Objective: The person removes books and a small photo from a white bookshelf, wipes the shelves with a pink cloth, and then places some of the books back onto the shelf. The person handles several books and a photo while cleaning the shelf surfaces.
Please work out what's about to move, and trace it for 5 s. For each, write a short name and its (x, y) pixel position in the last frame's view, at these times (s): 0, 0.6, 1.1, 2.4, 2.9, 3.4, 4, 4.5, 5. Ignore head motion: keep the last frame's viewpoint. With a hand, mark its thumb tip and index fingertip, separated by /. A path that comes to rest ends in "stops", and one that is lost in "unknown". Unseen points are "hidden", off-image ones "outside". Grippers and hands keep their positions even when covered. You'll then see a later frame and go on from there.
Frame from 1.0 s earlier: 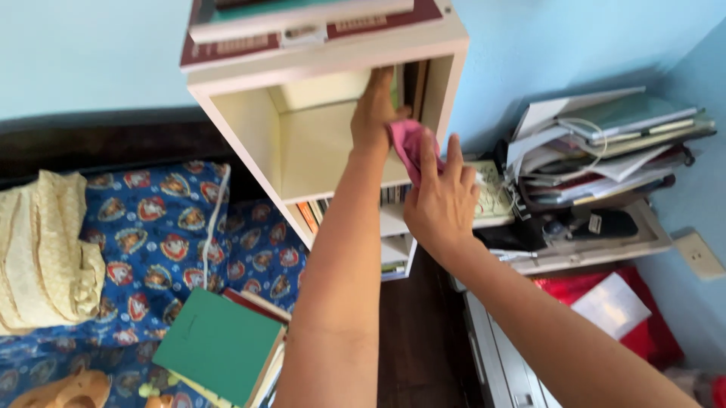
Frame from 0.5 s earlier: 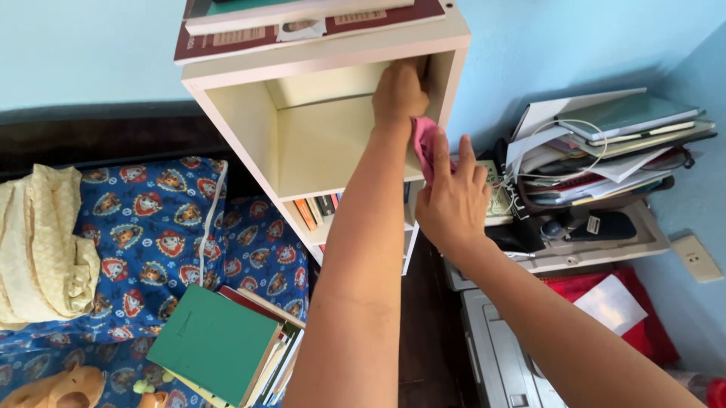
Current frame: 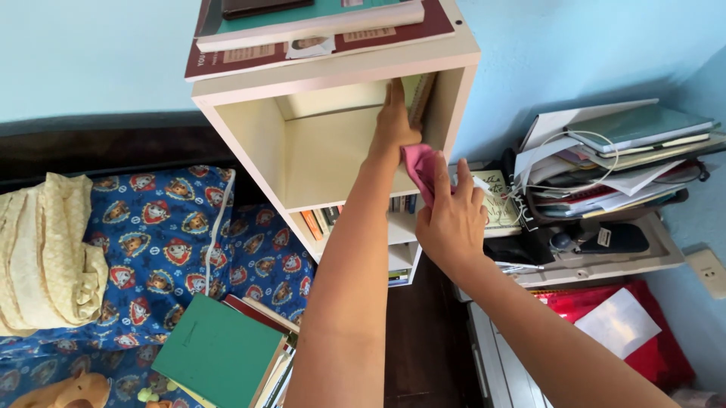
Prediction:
pink cloth: (419, 168) (327, 210) (293, 295) (431, 203) (468, 242) (495, 260) (326, 359) (419, 219) (386, 243)
thick dark green hardcover book: (219, 350) (219, 350) (224, 352) (366, 326) (388, 309) (351, 291) (367, 292) (424, 334) (386, 322)
lime green book: (411, 93) (410, 118) stops
left hand: (417, 123)/(394, 69) (236, 348)/(194, 382) (232, 358)/(216, 381) (369, 366)/(335, 319) (388, 350)/(350, 302) (293, 279)/(312, 259) (310, 308)/(330, 284) (312, 293)/(355, 265) (319, 279)/(377, 267)
right hand: (431, 211)/(442, 154) (345, 244)/(340, 199) (303, 279)/(288, 287) (448, 246)/(425, 269) (481, 254)/(447, 240) (489, 292)/(475, 282) outside/(360, 344) (418, 217)/(419, 222) (377, 285)/(405, 242)

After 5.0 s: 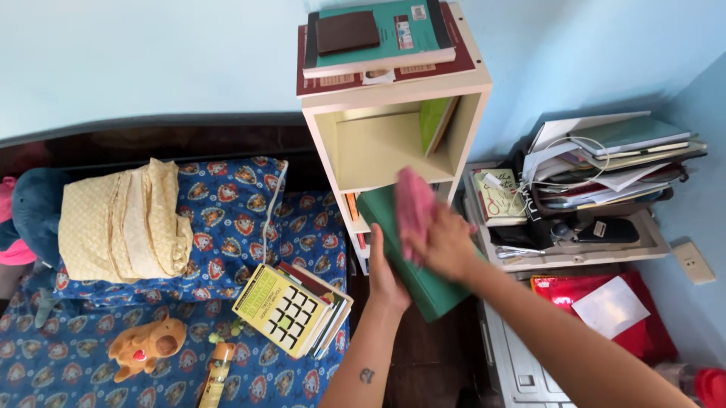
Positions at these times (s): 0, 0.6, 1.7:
pink cloth: (414, 210) (471, 206) (469, 240)
thick dark green hardcover book: (415, 255) (402, 213) (408, 162)
left hand: (370, 229)/(408, 223) (384, 216)/(395, 206) (415, 199)/(392, 176)
right hand: (408, 237)/(427, 211) (458, 224)/(470, 209) (471, 228)/(465, 236)

